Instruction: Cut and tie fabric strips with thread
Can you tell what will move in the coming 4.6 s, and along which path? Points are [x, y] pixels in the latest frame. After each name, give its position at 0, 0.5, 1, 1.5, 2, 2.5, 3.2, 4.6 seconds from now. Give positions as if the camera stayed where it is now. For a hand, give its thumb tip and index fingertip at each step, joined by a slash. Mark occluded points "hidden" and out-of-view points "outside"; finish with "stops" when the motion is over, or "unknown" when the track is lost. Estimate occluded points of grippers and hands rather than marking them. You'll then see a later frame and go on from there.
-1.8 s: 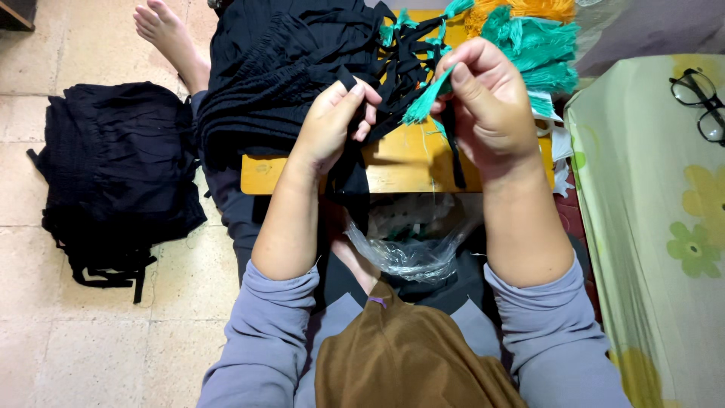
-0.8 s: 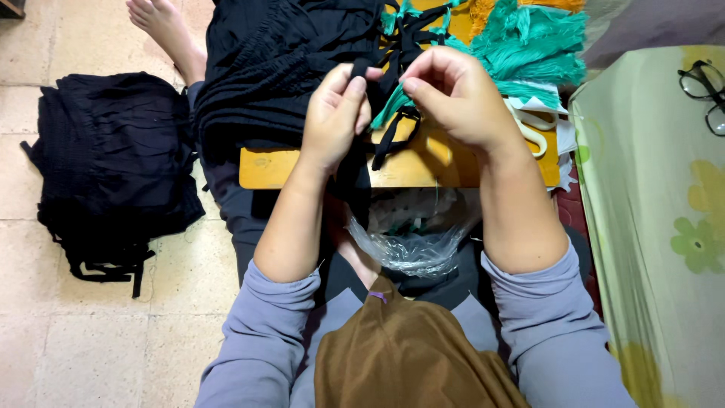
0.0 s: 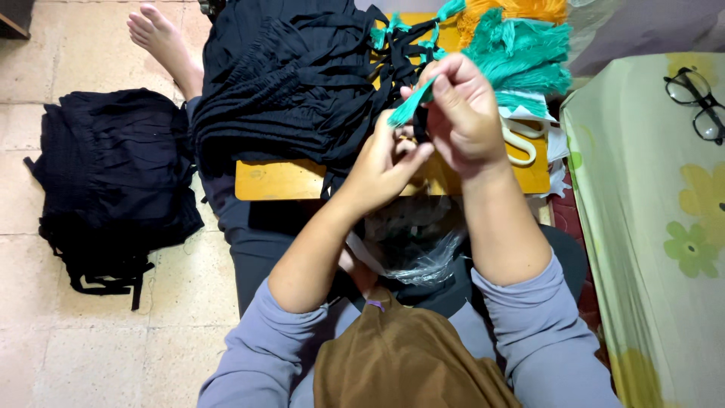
teal thread tassel: [412, 103] [399, 104] [420, 90] [419, 108] hidden hidden [407, 131] [406, 138]
black fabric drawstring: [419, 125] [410, 116] [402, 127] [400, 121] [399, 117] [402, 127] [405, 139] [404, 148]
left hand: [428, 146]/[417, 116] [407, 117]/[402, 122] [391, 122]/[390, 126] [396, 120]/[396, 113] [398, 120]/[399, 111] [402, 128]/[404, 126] [403, 142]/[398, 144] [407, 142]/[403, 139]
right hand: [435, 79]/[434, 81] [420, 81]/[419, 83] [449, 68]/[452, 70] [409, 111]/[406, 111] [408, 111]/[405, 111] [408, 123]/[408, 123] [411, 124]/[407, 126] [408, 145]/[413, 141]

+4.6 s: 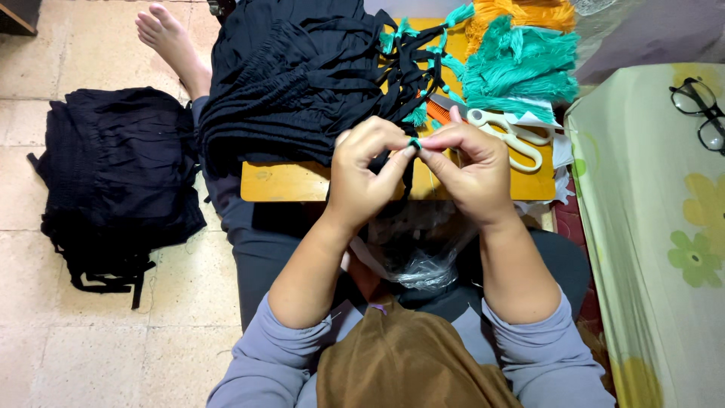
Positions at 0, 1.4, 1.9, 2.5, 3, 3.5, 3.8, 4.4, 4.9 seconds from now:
teal thread tassel: [415, 144] [404, 161] hidden hidden [420, 143] [405, 141] [406, 149] [410, 147] [413, 159]
black fabric drawstring: [412, 154] [404, 172] [417, 165] hidden hidden [412, 139] [410, 136] [412, 135] [419, 145]
thin pale thread: [448, 183] [448, 183] [448, 183] [448, 183] [448, 183] [448, 183] [432, 143] [425, 149] [420, 142]
left hand: [415, 148]/[412, 146] [401, 156]/[411, 137] [414, 157]/[418, 167] [419, 165]/[426, 175] [417, 144]/[421, 150] [402, 144]/[408, 150] [408, 150]/[414, 155] [414, 147]/[416, 155] [416, 160]/[421, 164]
right hand: [417, 151]/[422, 147] [422, 158]/[417, 153] [421, 157]/[418, 154] [424, 165]/[422, 164] [449, 129]/[444, 119] [450, 161]/[458, 162] [445, 166]/[454, 168] [436, 127]/[443, 106] [420, 118]/[419, 104]

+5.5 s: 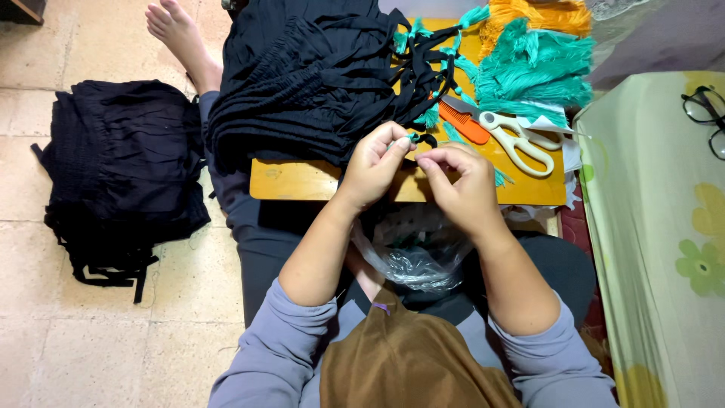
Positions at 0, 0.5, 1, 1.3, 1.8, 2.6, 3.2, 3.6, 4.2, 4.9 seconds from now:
teal thread tassel: [411, 138] [414, 140] [415, 150] [404, 143] [402, 140] [406, 142] [419, 156] [406, 144] [426, 152] [429, 134]
black fabric drawstring: [427, 141] [429, 142] [424, 140] [425, 139] [425, 140] [424, 136] [422, 139] [424, 137] [426, 159] [427, 156]
left hand: [405, 135]/[416, 143] [409, 137]/[415, 145] [418, 148]/[421, 155] [406, 139]/[412, 146] [404, 136]/[410, 141] [406, 137]/[412, 144] [420, 154]/[425, 160] [408, 141]/[413, 150] [425, 148]/[428, 159] [422, 135]/[424, 150]
right hand: [422, 159]/[418, 158] [437, 165]/[424, 158] [427, 157]/[420, 151] [430, 156]/[413, 157] [427, 170]/[416, 165] [418, 159]/[409, 158] [432, 138]/[427, 135] [420, 154]/[413, 158] [429, 150]/[421, 145] [433, 142]/[430, 141]

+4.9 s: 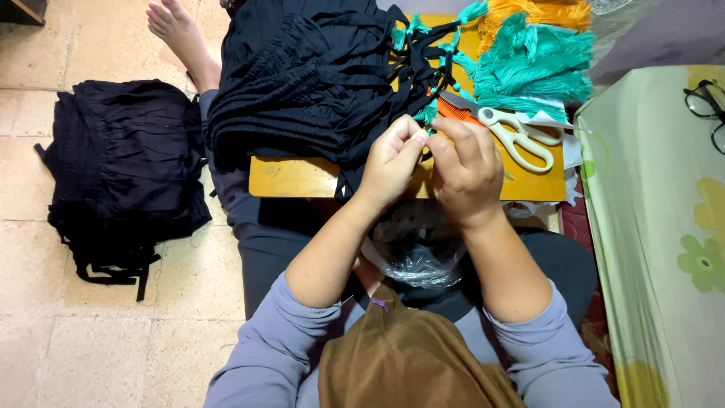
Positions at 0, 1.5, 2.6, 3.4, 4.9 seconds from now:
teal thread tassel: [428, 131] [409, 142] [416, 169] stops
black fabric drawstring: [426, 153] [419, 150] [408, 176] [411, 177] [425, 158]
left hand: [421, 132]/[424, 148] [420, 132]/[421, 130] [419, 159]/[417, 165] [418, 160]/[418, 166] [417, 161]/[415, 172]
right hand: [432, 140]/[430, 139] [428, 141]/[428, 140] [423, 162]/[426, 162] [423, 163]/[424, 161] [439, 143]/[433, 147]

